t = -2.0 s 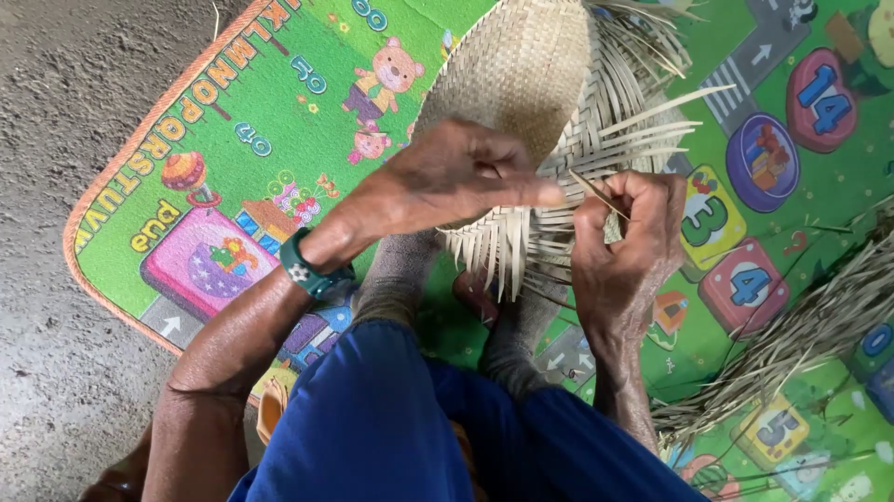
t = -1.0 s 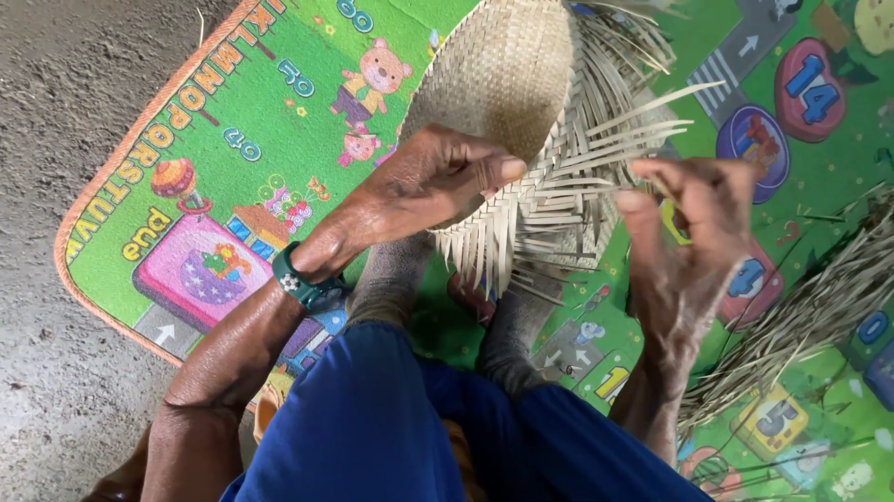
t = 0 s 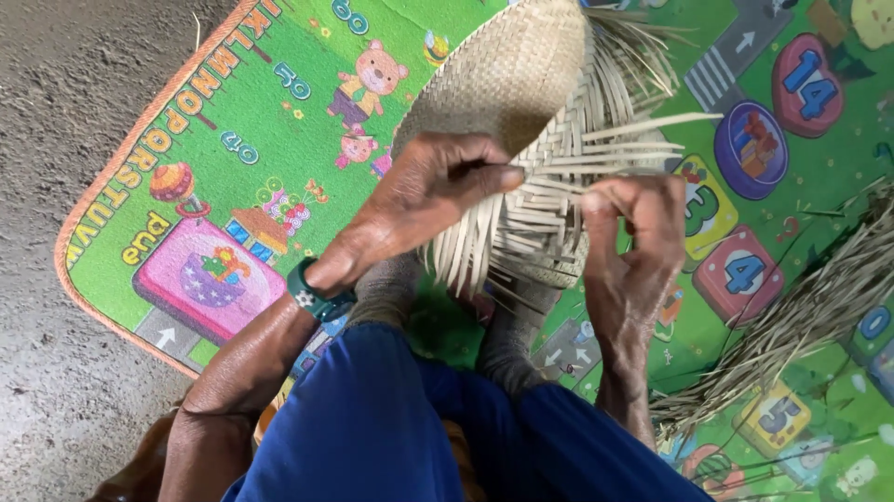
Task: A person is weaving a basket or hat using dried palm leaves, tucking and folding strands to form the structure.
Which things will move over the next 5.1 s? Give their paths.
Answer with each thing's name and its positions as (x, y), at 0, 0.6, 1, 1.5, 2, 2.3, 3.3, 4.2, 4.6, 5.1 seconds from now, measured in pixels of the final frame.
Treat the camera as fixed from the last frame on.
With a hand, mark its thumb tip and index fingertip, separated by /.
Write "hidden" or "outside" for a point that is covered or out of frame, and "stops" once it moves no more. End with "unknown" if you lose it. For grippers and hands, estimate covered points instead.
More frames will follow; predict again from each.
woven palm-leaf basket: (528, 137) (533, 132) (530, 131) (531, 134) (535, 135) (540, 131) (553, 127) (542, 127) (537, 131) (539, 133)
thin wooden weaving stick: (640, 209) (648, 231) (659, 232) (676, 235) (667, 209) (696, 214) (656, 204) (653, 202) stops
left hand: (517, 182)/(511, 195) (484, 207)/(529, 138) (499, 209)/(533, 140) (498, 200)/(518, 128) (498, 202)/(517, 142) (507, 197)/(524, 145) (517, 183)/(525, 164) (465, 186)/(470, 193) (461, 205)/(462, 205) (464, 202)/(449, 199)
right hand: (593, 194)/(591, 207) (601, 220)/(577, 197) (590, 214)/(576, 192) (595, 205)/(579, 190) (581, 196)/(566, 188) (593, 189)/(575, 181) (565, 194)/(549, 173) (549, 179)/(560, 173) (546, 181)/(570, 185) (540, 188)/(574, 195)

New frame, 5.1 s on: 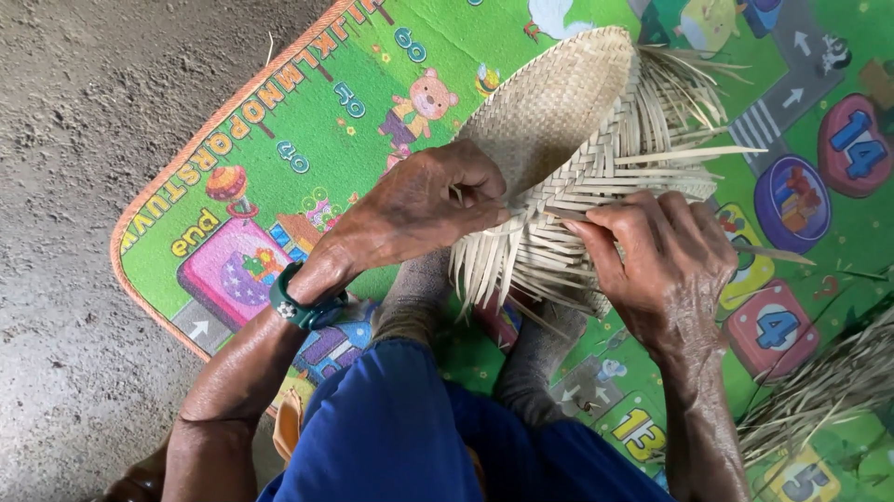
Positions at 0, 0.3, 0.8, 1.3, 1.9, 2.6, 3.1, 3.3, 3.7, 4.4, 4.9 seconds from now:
woven palm-leaf basket: (573, 162) (570, 164) (567, 163) (570, 164) (564, 164) (569, 167) (570, 177) (569, 176) (568, 176) (568, 178) (568, 190)
thin wooden weaving stick: (676, 234) (670, 240) (678, 244) (680, 244) (677, 246) (645, 251) (610, 284) (604, 284) (591, 271) (601, 256) (653, 262)
left hand: (495, 222)/(481, 218) (486, 220)/(480, 222) (486, 218)/(470, 216) (493, 214)/(484, 211) (505, 216)/(492, 227) (496, 211)/(488, 220) (512, 227)/(520, 226) (518, 223)/(521, 226) (523, 224)/(517, 231) (559, 261)/(539, 220) (548, 241)/(549, 233)
right hand: (570, 214)/(603, 223) (573, 222)/(603, 229) (565, 219)/(615, 239) (565, 218)/(616, 239) (562, 223)/(615, 240) (549, 224)/(600, 228) (570, 268)/(580, 226) (561, 237)/(563, 219) (554, 230)/(550, 226) (586, 241)/(587, 234) (649, 266)/(649, 255)

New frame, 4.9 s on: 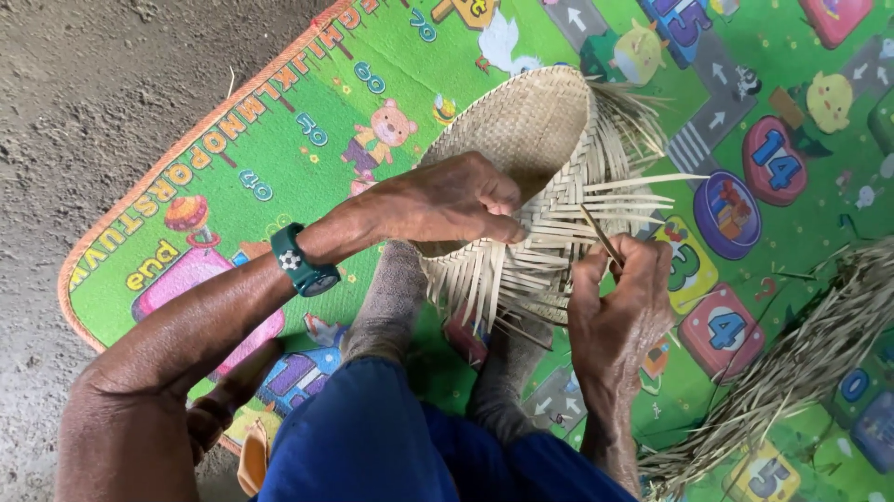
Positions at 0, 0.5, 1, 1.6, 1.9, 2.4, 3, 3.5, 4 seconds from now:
woven palm-leaf basket: (534, 190) (535, 192) (527, 185) (533, 177) (531, 177) (528, 174) (536, 176) (552, 179) (549, 178)
thin wooden weaving stick: (612, 251) (622, 250) (637, 264) (659, 282) (656, 279) (664, 290) (647, 249) (638, 250) (637, 255)
left hand: (519, 235)/(519, 230) (510, 237)/(509, 251) (505, 246)/(505, 244) (482, 254)/(520, 204) (494, 250)/(516, 210) (494, 250)/(511, 214) (505, 248)/(522, 221) (512, 226)/(514, 211) (480, 217)/(479, 208)
right hand: (609, 255)/(608, 245) (612, 244)/(608, 242) (635, 240)/(634, 236) (595, 255)/(556, 238) (585, 246)/(550, 225) (566, 251)/(545, 221) (557, 246)/(551, 236) (556, 231)/(558, 226) (550, 230)/(558, 230)

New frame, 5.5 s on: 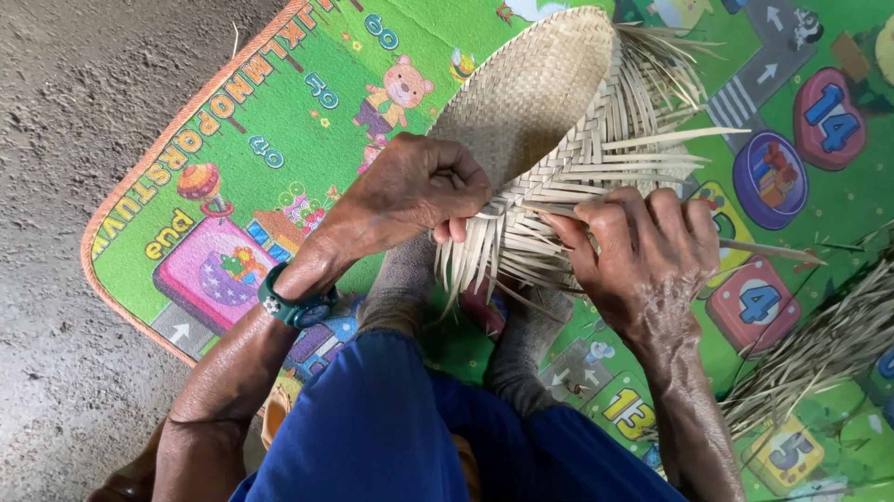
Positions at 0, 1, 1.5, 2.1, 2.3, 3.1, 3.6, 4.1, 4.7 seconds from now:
woven palm-leaf basket: (556, 145) (560, 145) (559, 145) (549, 144) (548, 138) (542, 136) stops
thin wooden weaving stick: (670, 234) (654, 229) (651, 231) (629, 219) (610, 212) (612, 222) (617, 217) (616, 226) (631, 203)
left hand: (478, 201)/(476, 211) (493, 211)/(480, 219) (489, 201)/(487, 208) (487, 201)/(492, 204) (475, 210)/(486, 204) (484, 211)/(475, 212) (449, 256)/(442, 231) (466, 193)/(471, 186) (463, 209)/(462, 195)
right hand: (553, 202)/(593, 216) (547, 210)/(579, 219) (543, 210)/(586, 217) (547, 218)/(571, 217) (551, 226)/(564, 211) (552, 218)/(563, 210) (558, 202)/(563, 194) (547, 209)/(549, 204) (541, 195)/(560, 192)

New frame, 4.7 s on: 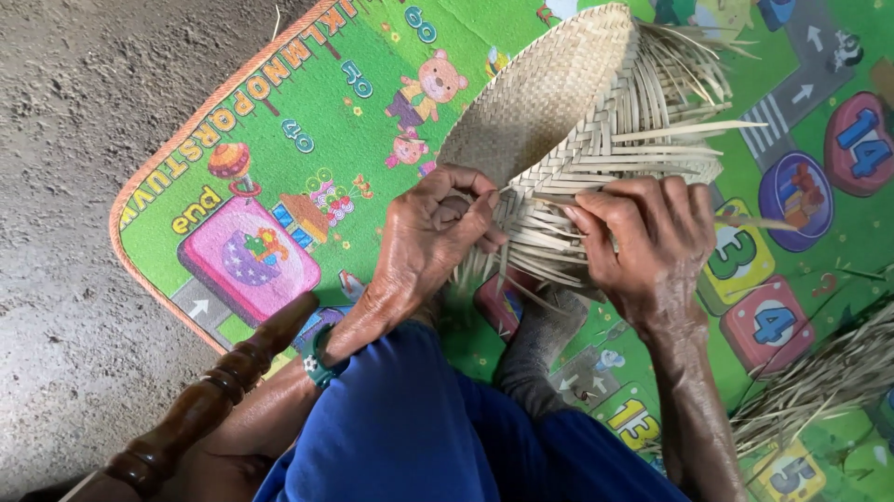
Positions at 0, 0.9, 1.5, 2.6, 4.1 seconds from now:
woven palm-leaf basket: (573, 142) (571, 147) (578, 146) (580, 155) (584, 157)
thin wooden weaving stick: (664, 213) (669, 211) (679, 226) (700, 237) (608, 242)
left hand: (490, 210)/(489, 195) (506, 237)/(494, 234) (510, 241)/(495, 236) (499, 214)/(500, 211) (503, 226)/(501, 207)
right hand: (570, 200)/(591, 198) (573, 215)/(604, 211) (567, 216)/(604, 222) (553, 211)/(632, 228) (571, 237)/(587, 226)

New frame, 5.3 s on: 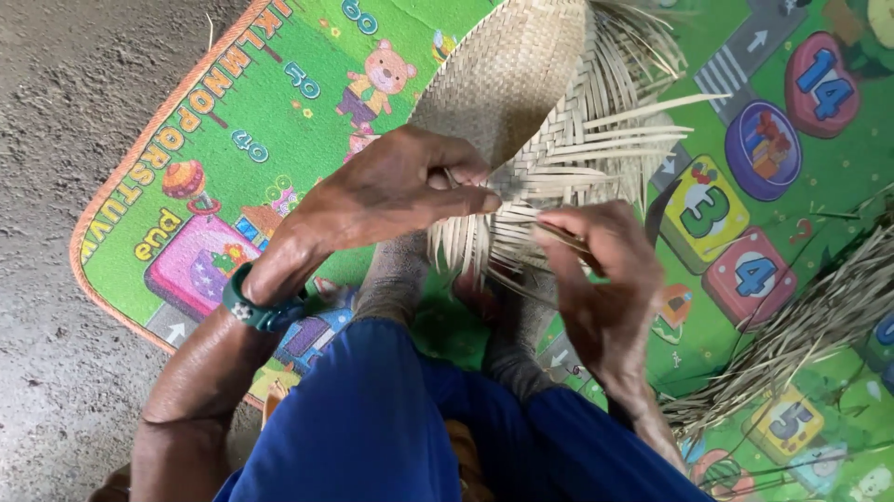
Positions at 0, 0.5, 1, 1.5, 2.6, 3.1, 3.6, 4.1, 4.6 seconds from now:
woven palm-leaf basket: (542, 134) (547, 132) (542, 134) (551, 150) (564, 129) outside outside outside outside
thin wooden weaving stick: (580, 248) (565, 247) (562, 234) (573, 227) (643, 191) hidden hidden hidden hidden
left hand: (485, 201)/(484, 190) (502, 191)/(508, 196) (508, 218)/(512, 211) (501, 217)/(467, 209) (520, 168)/(509, 189) outside outside outside outside
right hand: (543, 220)/(543, 220) (527, 206)/(538, 191) (535, 210)/(535, 213) (564, 230)/(566, 228) (614, 191)/(623, 187) (621, 213)/(612, 203) (550, 223)/(555, 222) (562, 215)/(560, 224) (559, 224)/(560, 224)

